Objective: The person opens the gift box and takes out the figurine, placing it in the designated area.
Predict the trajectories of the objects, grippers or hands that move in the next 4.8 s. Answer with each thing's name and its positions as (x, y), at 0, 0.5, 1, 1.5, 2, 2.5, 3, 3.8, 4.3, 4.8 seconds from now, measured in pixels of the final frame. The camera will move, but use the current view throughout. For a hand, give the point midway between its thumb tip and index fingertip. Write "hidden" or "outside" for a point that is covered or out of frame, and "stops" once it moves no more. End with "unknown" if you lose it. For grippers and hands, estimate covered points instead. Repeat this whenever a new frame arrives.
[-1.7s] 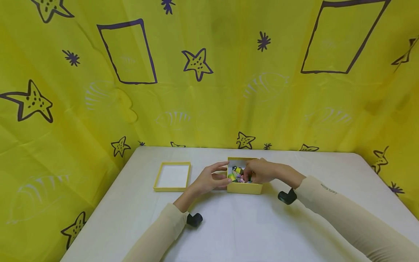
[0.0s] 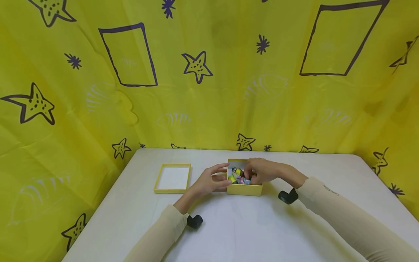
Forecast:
small light blue figurine: (247, 182) (247, 177) (248, 170) (251, 165) (255, 161) (260, 161) (267, 161) (273, 164) (273, 167) (270, 169)
right hand: (255, 182) (253, 177) (253, 172) (256, 168) (261, 164) (266, 164) (273, 164) (279, 168) (279, 170) (276, 172)

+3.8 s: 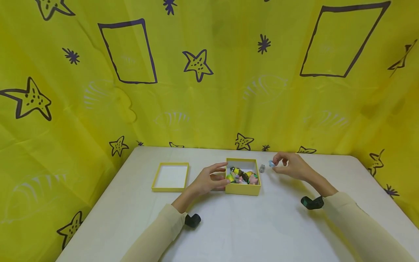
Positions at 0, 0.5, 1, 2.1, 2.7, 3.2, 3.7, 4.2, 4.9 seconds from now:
right hand: (277, 168) (277, 170) (274, 171) (272, 171) (273, 170) (272, 169) (271, 165) (268, 162) (253, 166)

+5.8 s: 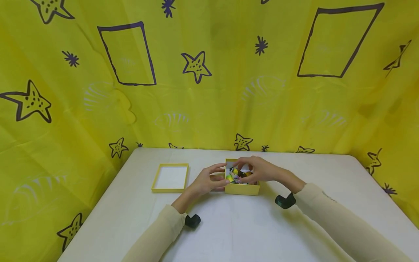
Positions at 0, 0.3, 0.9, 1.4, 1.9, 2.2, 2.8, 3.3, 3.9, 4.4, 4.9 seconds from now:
grey and purple figurine: (237, 178) (237, 178) (236, 177) (236, 177) (237, 177) (237, 176) (238, 173) (238, 168) (240, 166) (252, 165) (265, 168)
right hand: (240, 175) (239, 176) (238, 180) (238, 181) (239, 181) (240, 181) (241, 178) (242, 173) (245, 169) (254, 169) (267, 170)

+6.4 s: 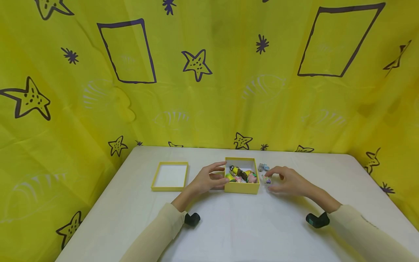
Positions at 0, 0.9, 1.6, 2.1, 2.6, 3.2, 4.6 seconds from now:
right hand: (270, 184) (268, 185) (268, 185) (268, 185) (270, 181) (268, 169) (249, 175)

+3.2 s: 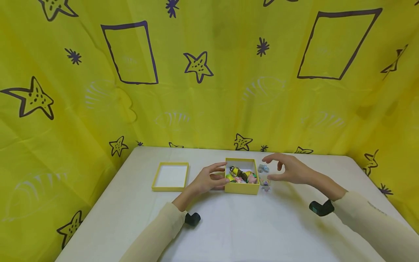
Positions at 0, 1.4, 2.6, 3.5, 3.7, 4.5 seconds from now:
pink figurine with teal bow: (252, 180) (252, 180) (251, 180) (252, 179) (251, 178) (249, 169)
right hand: (268, 170) (249, 176) (252, 183) (250, 181) (250, 179) (251, 169)

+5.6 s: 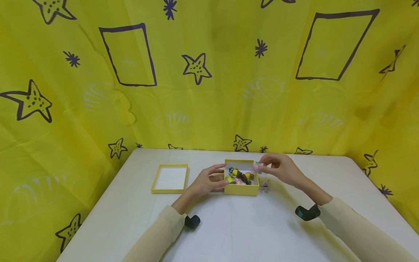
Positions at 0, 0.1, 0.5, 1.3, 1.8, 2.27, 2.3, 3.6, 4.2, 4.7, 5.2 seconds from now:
pink figurine with teal bow: (258, 167) (261, 167) (271, 170) (277, 179) (275, 186) (273, 186) stops
right hand: (263, 167) (265, 168) (276, 170) (283, 178) (279, 185) (276, 183) (276, 183) (274, 178) (274, 178) (275, 176) (272, 171)

